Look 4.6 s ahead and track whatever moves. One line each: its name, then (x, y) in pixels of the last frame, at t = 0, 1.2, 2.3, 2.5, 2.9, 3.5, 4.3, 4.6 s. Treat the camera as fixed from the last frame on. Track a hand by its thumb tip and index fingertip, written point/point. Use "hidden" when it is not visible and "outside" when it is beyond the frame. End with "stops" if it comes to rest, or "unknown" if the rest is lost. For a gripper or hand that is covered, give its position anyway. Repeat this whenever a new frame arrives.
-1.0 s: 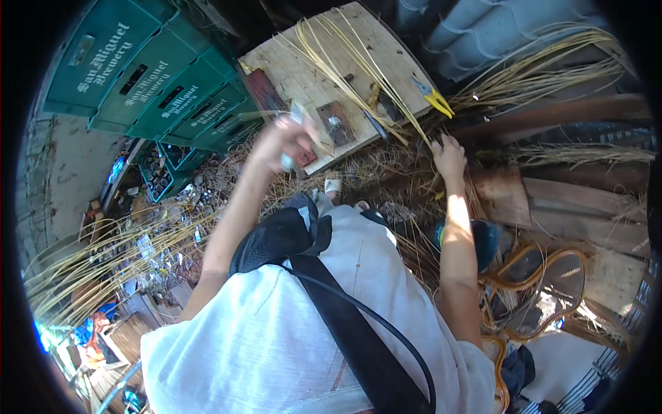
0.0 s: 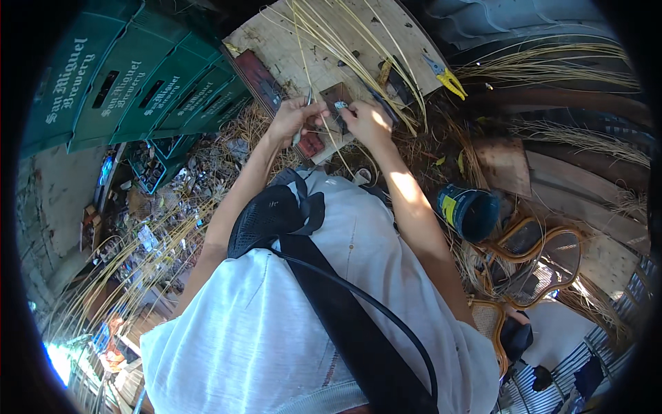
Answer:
small knife with pale handle: (303, 117) (300, 61) (329, 108) (328, 110) (329, 108) (333, 110) (335, 109) (333, 105)
long thin rattan strip: (313, 98) (334, 91) (330, 92) (330, 89) (328, 88) (332, 94) (350, 127) (341, 107)
left hand: (323, 106)/(324, 109) (314, 66)/(312, 70) (330, 113)/(321, 114) (326, 116)/(318, 117) (328, 115)/(319, 116) (335, 117)/(324, 118) (331, 121)/(323, 118) (330, 117)/(323, 112)
right hand: (349, 111)/(353, 111) (357, 118)/(361, 120) (353, 120)/(356, 126) (348, 119)/(350, 125) (343, 105)/(348, 109) (347, 122)/(352, 127) (404, 243)/(404, 240) (353, 132)/(355, 133)

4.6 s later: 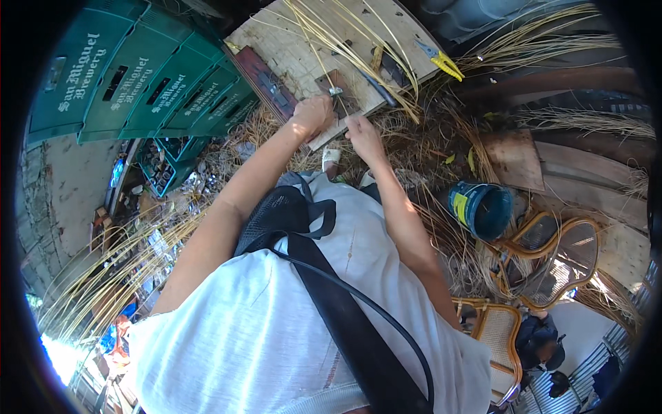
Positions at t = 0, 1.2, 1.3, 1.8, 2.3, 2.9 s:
long thin rattan strip: (339, 99) (356, 134) (358, 127) (367, 141) (347, 120) (349, 109)
right hand: (351, 119)/(354, 122) (408, 229)/(413, 217) (382, 173)/(392, 157) (425, 254)/(424, 250) (356, 134)/(355, 136) (357, 124)/(356, 127)

